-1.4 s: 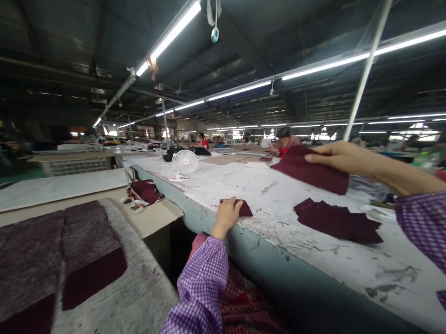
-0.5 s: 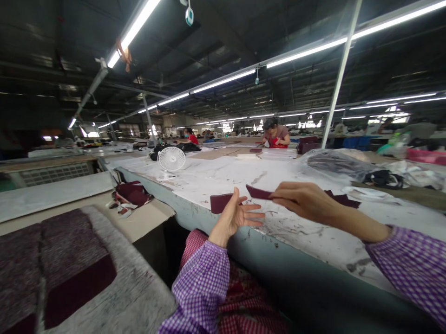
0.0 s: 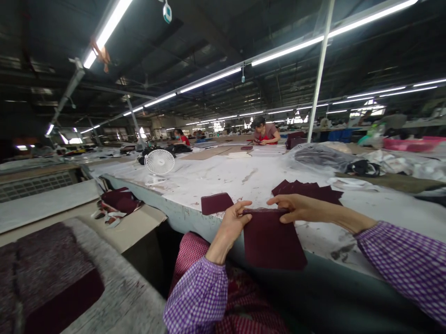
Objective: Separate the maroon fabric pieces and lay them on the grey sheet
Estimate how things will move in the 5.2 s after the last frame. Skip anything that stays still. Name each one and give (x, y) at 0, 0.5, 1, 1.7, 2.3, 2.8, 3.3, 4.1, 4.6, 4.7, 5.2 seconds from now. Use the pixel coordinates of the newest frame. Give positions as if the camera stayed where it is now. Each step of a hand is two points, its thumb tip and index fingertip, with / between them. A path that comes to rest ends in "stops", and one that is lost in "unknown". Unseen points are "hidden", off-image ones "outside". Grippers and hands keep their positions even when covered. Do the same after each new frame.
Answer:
maroon fabric pocket piece: (273, 239) (276, 237) (281, 236) (281, 235) (281, 235) (276, 236) (276, 235) (276, 234) (275, 235) (275, 234) (279, 228)
left hand: (253, 213)/(252, 202) (272, 213)/(272, 208) (271, 215)/(276, 213) (268, 213)/(275, 213) (268, 212)/(274, 215) (256, 213)/(262, 215) (252, 213)/(258, 216) (246, 213)/(251, 215) (239, 211)/(244, 210) (236, 209)/(241, 207) (219, 222)/(221, 209)
right hand: (279, 218)/(266, 204) (279, 219)/(269, 214) (291, 211)/(286, 214) (287, 210)/(286, 213) (293, 208)/(282, 210) (288, 216)/(277, 221) unknown

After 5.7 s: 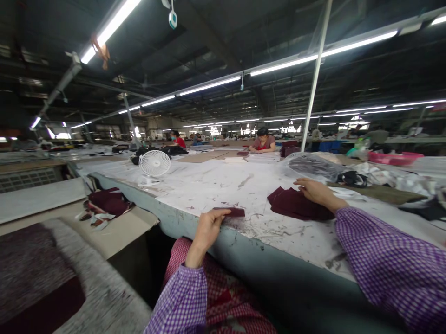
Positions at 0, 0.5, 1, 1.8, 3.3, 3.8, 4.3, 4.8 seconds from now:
maroon fabric pocket piece: (230, 212) (259, 221) (274, 249) (275, 244) (276, 244) (275, 242) (273, 242) (272, 239)
left hand: (222, 215)/(231, 210) (262, 232)/(275, 228) (267, 233)/(272, 237) (268, 219)/(274, 218) (265, 219)/(272, 222) (253, 220)/(259, 223) (247, 221)/(253, 221) (243, 219)/(247, 219)
right hand: (299, 189)/(293, 186) (276, 194)/(274, 196) (278, 228)/(264, 209) (277, 217)/(272, 216) (282, 221)/(274, 225) (286, 225)/(272, 228) (278, 221)/(258, 221) (279, 214)/(265, 210)

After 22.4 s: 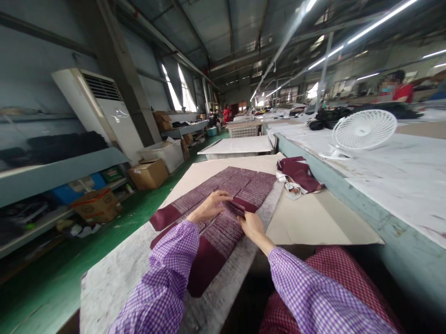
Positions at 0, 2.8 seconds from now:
maroon piece with grey interfacing: (215, 243) outside
right hand: (240, 217)/(238, 215) outside

